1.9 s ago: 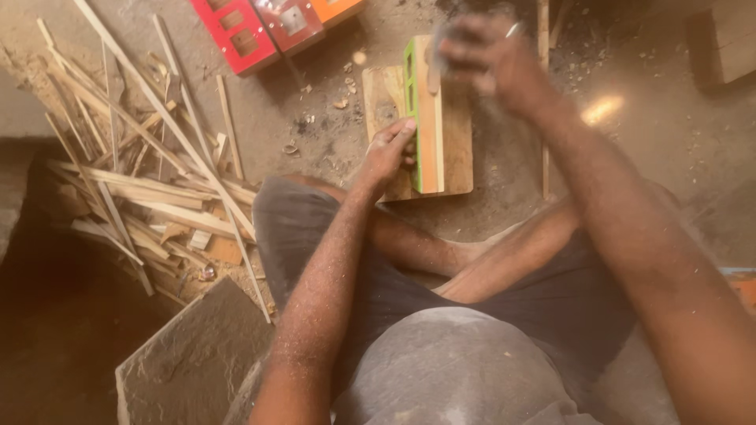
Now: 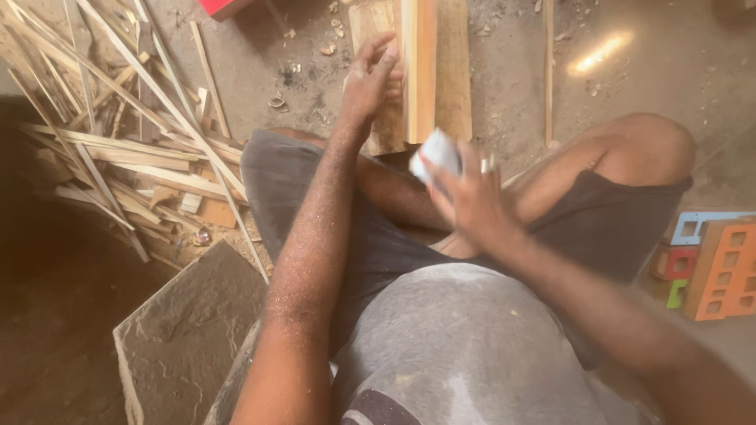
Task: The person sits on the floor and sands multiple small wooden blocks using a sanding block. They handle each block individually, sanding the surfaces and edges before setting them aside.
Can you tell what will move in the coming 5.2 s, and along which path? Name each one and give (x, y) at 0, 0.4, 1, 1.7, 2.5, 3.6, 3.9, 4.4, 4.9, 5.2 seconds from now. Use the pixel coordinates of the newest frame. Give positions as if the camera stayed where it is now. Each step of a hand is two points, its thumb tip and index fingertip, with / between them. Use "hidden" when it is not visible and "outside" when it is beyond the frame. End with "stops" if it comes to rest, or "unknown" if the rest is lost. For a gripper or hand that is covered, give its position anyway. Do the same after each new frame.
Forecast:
green-faced wooden block: (418, 66) (433, 83) (466, 120) (454, 113) (477, 107) (418, 68) (417, 78) (419, 65) (422, 65) (419, 76)
small flat black sanding/scraping tool: (436, 159) (512, 87) (517, 120) (583, 154) (526, 184) (470, 154) (458, 147) (494, 72) outside (442, 178)
right hand: (434, 180)/(425, 147) (508, 110)/(512, 75) (513, 149)/(505, 116) (584, 173)/(574, 134) (512, 212)/(513, 175) unknown

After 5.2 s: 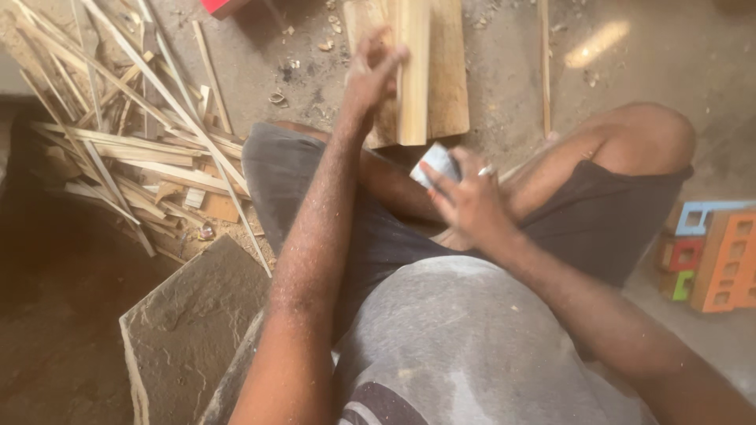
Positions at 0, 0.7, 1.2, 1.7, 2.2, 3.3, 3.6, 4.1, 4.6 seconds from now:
green-faced wooden block: (412, 68) (412, 88) (414, 79) (449, 80) (444, 56) (456, 79) (410, 87) (411, 116) (568, 90)
small flat black sanding/scraping tool: (436, 168) hidden hidden (512, 74) (518, 123) (527, 152) (531, 119) (530, 135) (606, 165)
left hand: (409, 45)/(386, 21) (410, 118)/(416, 43) (416, 115)/(411, 26) (453, 129)/(458, 35) (464, 101)/(432, 13) (454, 123)/(451, 42) (377, 57)/(423, 58) (372, 72)/(433, 69) (511, 86)/(524, 75)
right hand: (436, 185)/(426, 154) outside outside (509, 102)/(493, 70) (505, 152)/(502, 118) (510, 177)/(514, 140) (554, 126)/(531, 105) (559, 133)/(514, 116) (650, 183)/(607, 167)

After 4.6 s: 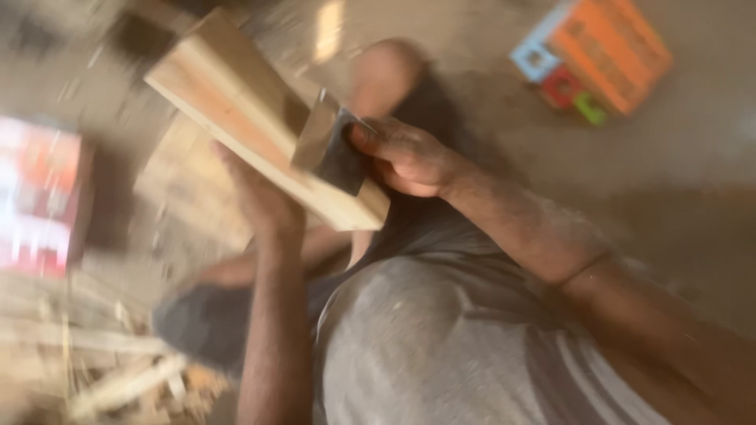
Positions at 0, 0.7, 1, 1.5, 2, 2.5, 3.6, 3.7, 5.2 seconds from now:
green-faced wooden block: (262, 124) (568, 87) (580, 78) (548, 62) stops
orange-faced wooden block: (41, 159) (41, 159) (41, 159) (41, 159) outside (94, 152) (210, 151) (211, 155) (222, 164)
small flat black sanding/scraping tool: (333, 144) (550, 106) (558, 100) (347, 36) (270, 149) (253, 129) (140, 126) (215, 166) (178, 135)
left hand: (226, 158)/(253, 126) (266, 187)/(257, 178) (244, 213)/(239, 203) (266, 213)/(238, 200) (21, 135)/outside (110, 162)/(77, 153) (185, 164)/(183, 144) (188, 166)/(185, 145) (160, 177)/(167, 156)
right hand: (370, 128)/(343, 141) (548, 107)/(552, 107) (562, 98)/(565, 94) (373, 32)/(352, 24) (265, 137)/(277, 132) (248, 118)/(259, 123) (182, 166)/(159, 154) (235, 192)/(206, 183) (201, 168)/(181, 154)

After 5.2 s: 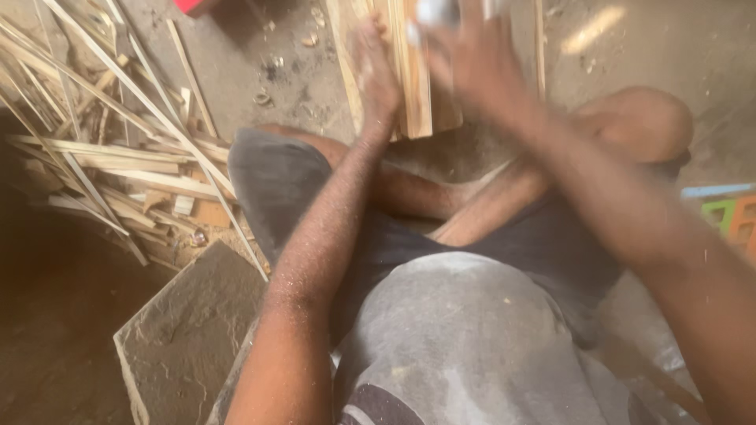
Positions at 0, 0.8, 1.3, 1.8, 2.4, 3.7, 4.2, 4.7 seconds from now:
orange-faced wooden block: (412, 65) (411, 57) (409, 60) (403, 52) (420, 13) (453, 61) (446, 46) (463, 95)
small flat black sanding/scraping tool: (437, 12) hidden hidden outside hidden (521, 21) (526, 113) (516, 104)
left hand: (367, 27)/(374, 6) (389, 52)/(389, 45) (382, 48)/(384, 44) (371, 50)/(369, 39) (412, 3)/outside (457, 120)/(456, 12) (456, 89)/outside (448, 134)/(457, 50)
right hand: (422, 61)/(414, 29) (436, 27)/(423, 3) (502, 106)/(499, 85) outside outside (505, 62)/(497, 19) (512, 147)/(512, 103) (516, 141)/(509, 95)

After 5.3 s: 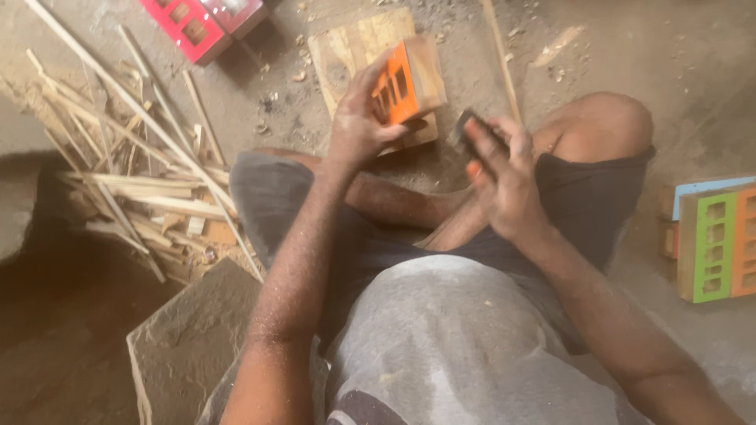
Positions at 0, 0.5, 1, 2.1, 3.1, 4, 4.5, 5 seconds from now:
orange-faced wooden block: (408, 80) (373, 74) (377, 78) (381, 94) (373, 75) (375, 88) (353, 33) (363, 109)
small flat black sanding/scraping tool: (476, 135) (424, 53) outside (427, 144) hidden (407, 155) (417, 141) (431, 123)
left hand: (425, 123)/(392, 45) (359, 54)/(350, 42) (350, 60)/(359, 55) (355, 71)/(371, 52) (351, 73)/(358, 65) (344, 66)/(346, 56) (348, 10)/outside (366, 137)/(357, 78)
right hand: (470, 164)/(469, 123) (421, 55)/(418, 23) (374, 20)/outside (424, 165)/(416, 130) unknown

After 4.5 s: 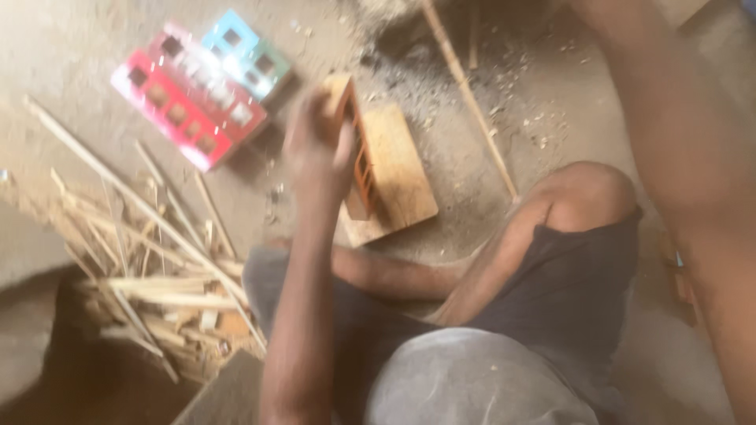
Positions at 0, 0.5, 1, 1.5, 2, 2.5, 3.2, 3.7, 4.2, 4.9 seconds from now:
orange-faced wooden block: (351, 142) (367, 205) (395, 197) (391, 181) (408, 220) (412, 201) (354, 186) (354, 184) (352, 191) (346, 207)
small flat black sanding/scraping tool: (420, 225) (431, 213) (446, 196) (451, 201) (482, 194) (469, 139) (477, 202) (476, 197) (479, 200) (484, 203)
left hand: (345, 123)/(320, 90) (372, 229)/(358, 179) (412, 233)/(393, 167) (415, 211)/(373, 149) (411, 256)/(398, 189) (414, 230)/(403, 171) (349, 193)/(342, 165) (313, 179)/(359, 160) (313, 174)/(357, 162) (320, 203)/(350, 181)

